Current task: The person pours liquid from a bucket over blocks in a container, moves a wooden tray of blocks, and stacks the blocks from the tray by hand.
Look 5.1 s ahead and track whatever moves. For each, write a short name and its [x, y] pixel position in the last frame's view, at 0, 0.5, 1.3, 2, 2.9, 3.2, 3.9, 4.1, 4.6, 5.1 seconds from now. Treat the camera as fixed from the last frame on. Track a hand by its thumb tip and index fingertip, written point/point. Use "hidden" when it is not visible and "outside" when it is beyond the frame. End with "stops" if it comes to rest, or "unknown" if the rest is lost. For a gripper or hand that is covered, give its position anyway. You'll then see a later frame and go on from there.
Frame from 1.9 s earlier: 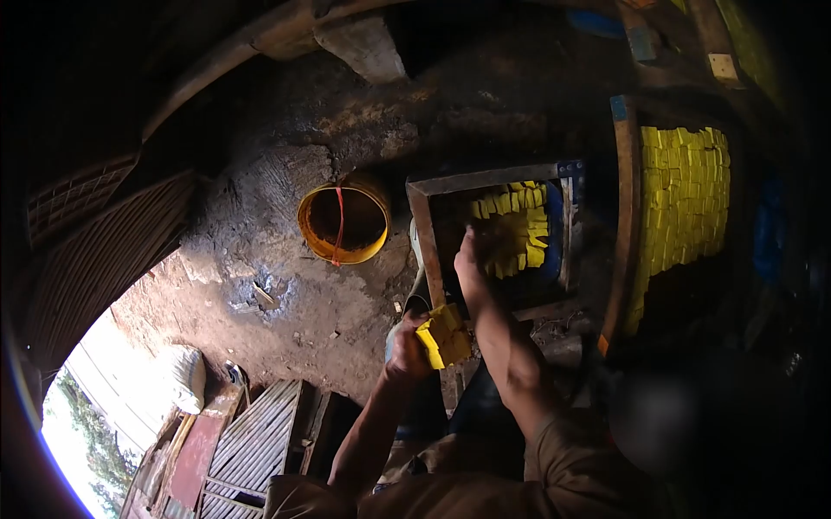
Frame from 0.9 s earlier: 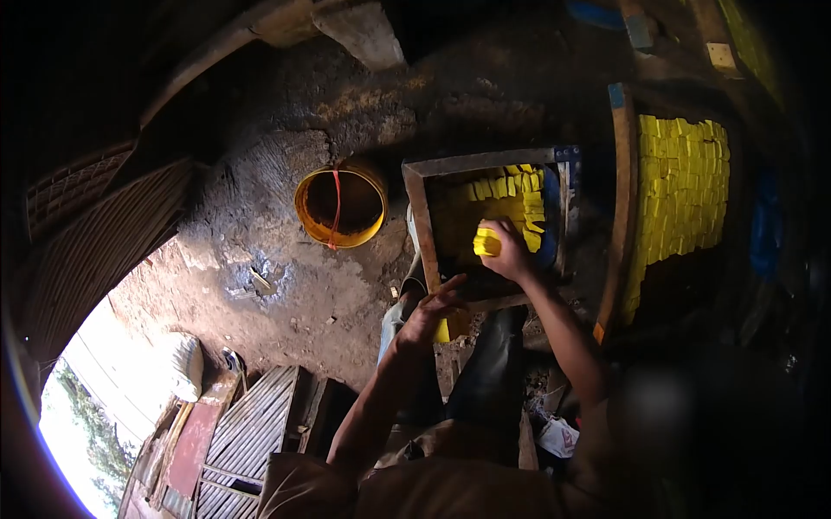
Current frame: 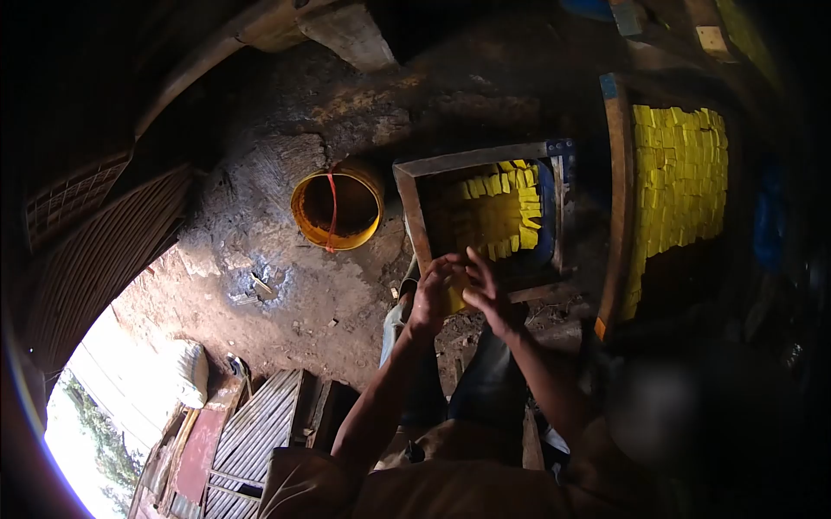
stack of yellow tofu blocks: [457, 293] [517, 238] [507, 211] hidden hidden hidden hidden hidden hidden hidden
small stack of yellow tofu blocks: hidden hidden hidden hidden [638, 318] [642, 301] [635, 293] [650, 292] [639, 279] [645, 302]
left hand: [439, 267]/[457, 257] [484, 243]/[470, 221] [471, 254]/[459, 227] [479, 243]/[467, 218] [569, 267]/[561, 231] [635, 308]/[639, 282] [640, 313]/[642, 293] [636, 311]/[637, 294] [620, 312]/[616, 293] [550, 306]/[551, 292]
right hand: [464, 293]/[469, 255] [525, 241]/[519, 225] [477, 216]/[490, 203] [472, 211]/[482, 204] [632, 319]/[646, 315] [642, 304]/[656, 294] [632, 294]/[648, 285] [644, 293]/[658, 281] [637, 284]/[651, 264] [661, 309]/[647, 284]

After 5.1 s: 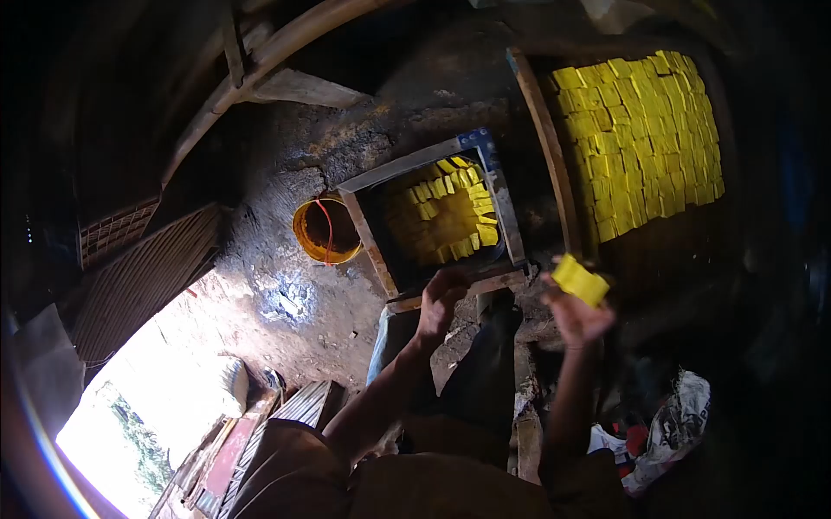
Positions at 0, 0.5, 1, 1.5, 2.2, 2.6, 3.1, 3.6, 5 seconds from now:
small stack of yellow tofu blocks: [580, 282] [454, 205] [459, 206] hidden hidden hidden hidden hidden hidden
yellow tofu block: hidden hidden hidden hidden [608, 310] [597, 277] [538, 280] [535, 288] [539, 295]
small stack of yellow tofu blocks: hidden hidden hidden hidden hidden hidden [601, 257] [603, 279] [612, 296]
left hand: [461, 292]/[468, 279] [378, 280]/[383, 264] [401, 261]/[405, 249] [427, 209]/[443, 201] [427, 205]/[452, 208] [471, 223]/[478, 217] [535, 268]/[541, 261] [529, 276]/[535, 268] [517, 294]/[533, 285]
right hand: [602, 288]/[582, 259] [439, 216]/[451, 192] [443, 203]/[470, 205] [461, 222]/[464, 208] [608, 312]/[619, 304] [604, 282]/[611, 272] [594, 264]/[606, 252] [605, 283]/[605, 269] [612, 305]/[610, 280]

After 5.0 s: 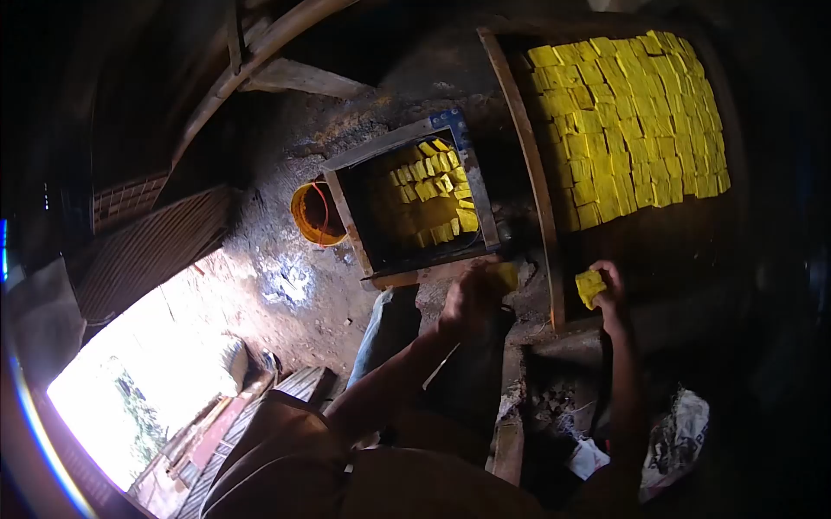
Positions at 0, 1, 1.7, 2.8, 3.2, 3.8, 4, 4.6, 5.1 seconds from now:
small stack of yellow tofu blocks: [591, 288] [414, 255] [424, 212] hidden hidden hidden hidden hidden hidden
stack of yellow tofu blocks: hidden hidden hidden [724, 183] [731, 172] [728, 157] [721, 143] [710, 118] [730, 145]
left hand: [475, 272]/[497, 266] [376, 253]/[400, 243] [332, 277]/[346, 264] [574, 176]/[574, 162] [657, 170]/[655, 160] [669, 170]/[668, 159] [671, 167]/[671, 156] [662, 137]/[662, 126] [710, 124]/[707, 125]
right hand: [590, 298]/[590, 270] [415, 260]/[411, 240] [417, 229]/[414, 204] [727, 189]/[733, 185] [728, 172]/[737, 168] [728, 155]/[732, 147] [718, 139]/[728, 135] [711, 118]/[711, 121] [736, 150]/[733, 133]

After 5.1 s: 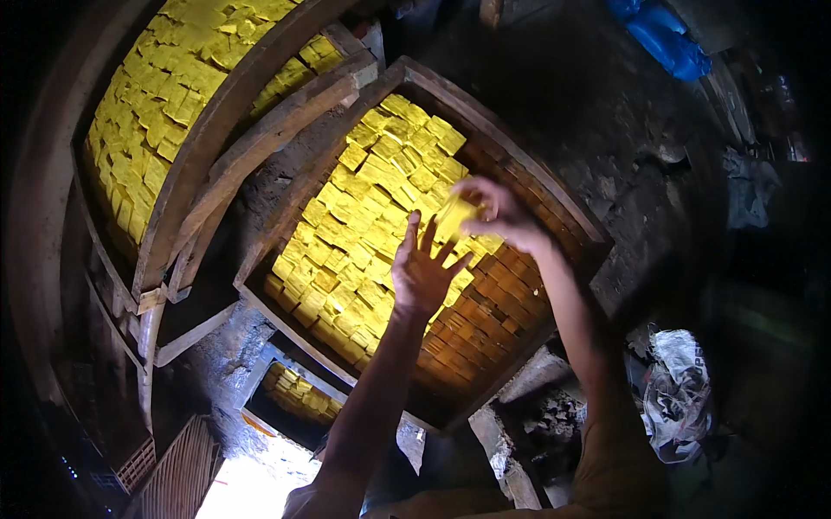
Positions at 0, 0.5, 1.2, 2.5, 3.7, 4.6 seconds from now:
stack of yellow tofu blocks: [457, 217] [422, 288] [400, 309] [338, 456] [300, 499] [303, 469]
small stack of yellow tofu blocks: hidden [501, 220] [474, 189] [419, 292] [315, 398] hidden
left hand: [407, 238]/[423, 218] [401, 275]/[411, 260] [376, 303]/[391, 280] [325, 453]/[331, 431] [294, 501]/[293, 487] [295, 471]/[297, 442]
right hand: [466, 217]/[460, 189] [497, 220]/[503, 209] [471, 192]/[482, 172] [437, 294]/[403, 265] [326, 401]/[307, 399] [303, 465]/[296, 452]

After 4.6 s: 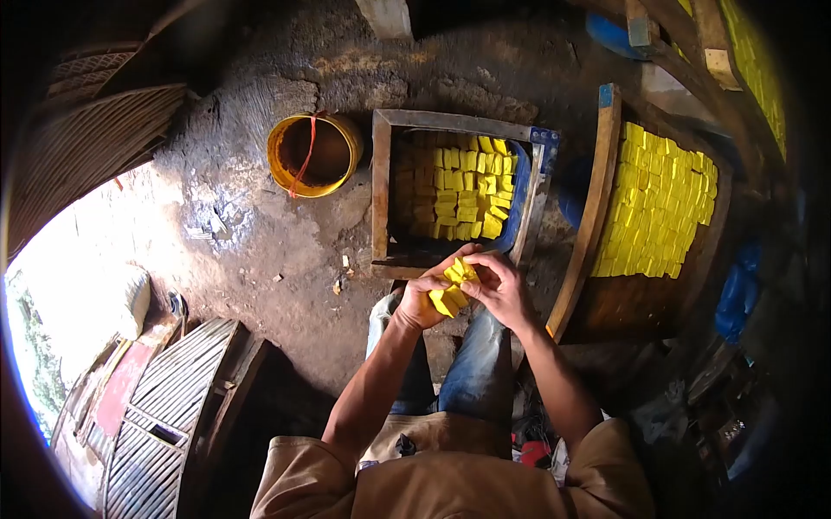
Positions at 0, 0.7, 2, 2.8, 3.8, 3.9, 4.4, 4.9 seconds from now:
stack of yellow tofu blocks: [453, 288] [444, 299] [437, 293] [437, 292] [416, 305] [414, 301] [426, 276] [538, 284]
yellow tofu block: hidden [468, 272] [488, 189] hidden hidden hidden hidden hidden
yellow tofu block: hidden hidden hidden [492, 229] [487, 203] hidden hidden hidden
left hand: [444, 284]/[474, 247] [439, 287]/[459, 250] [425, 294]/[443, 273] [435, 274]/[445, 271] [413, 288]/[418, 286] [408, 282]/[415, 281] [416, 255]/[425, 247] [546, 255]/[548, 255]
right hand: [463, 284]/[470, 260] [467, 282]/[464, 261] [483, 198]/[491, 195] [487, 233]/[494, 221] [478, 210]/[481, 204] [480, 215]/[484, 209] [460, 284]/[470, 259] [677, 276]/[680, 276]

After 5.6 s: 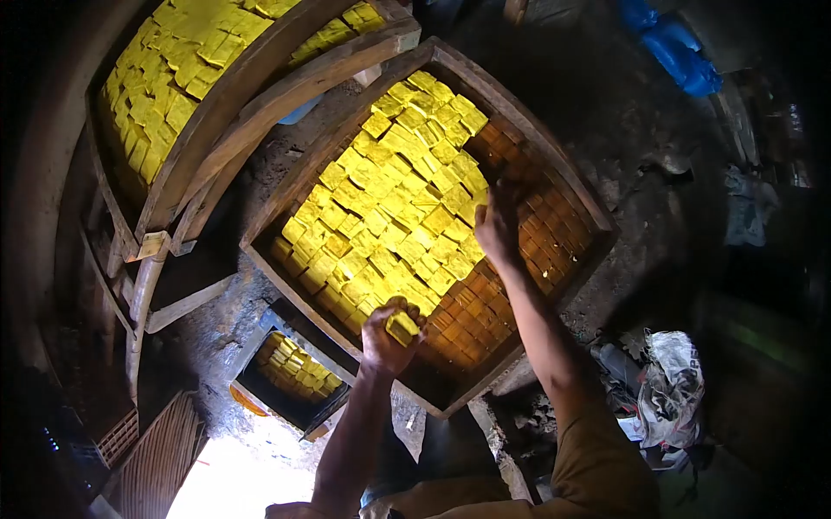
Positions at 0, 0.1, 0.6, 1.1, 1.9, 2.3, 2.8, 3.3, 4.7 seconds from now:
stack of yellow tofu blocks: [403, 327] [408, 301] [430, 281] [422, 299] [395, 309] [395, 307] [387, 287] [383, 283] [394, 348]
small stack of yellow tofu blocks: hidden hidden hidden [486, 240] [479, 193] [462, 195] [457, 172] [434, 282] hidden
left hand: [391, 305]/[401, 304] [398, 282]/[407, 280] [423, 263]/[434, 245] [400, 289]/[429, 255] [380, 306]/[403, 263] [378, 308]/[398, 258] [366, 274]/[381, 252] [361, 277]/[373, 255] [354, 331]/[388, 311]
right hand: [485, 206]/[494, 184] [478, 211]/[487, 190] [447, 278]/[448, 253] [482, 236]/[487, 225] [477, 195]/[485, 178] [463, 196]/[475, 177] [455, 170]/[462, 153] [438, 287]/[434, 257] [457, 236]/[464, 214]

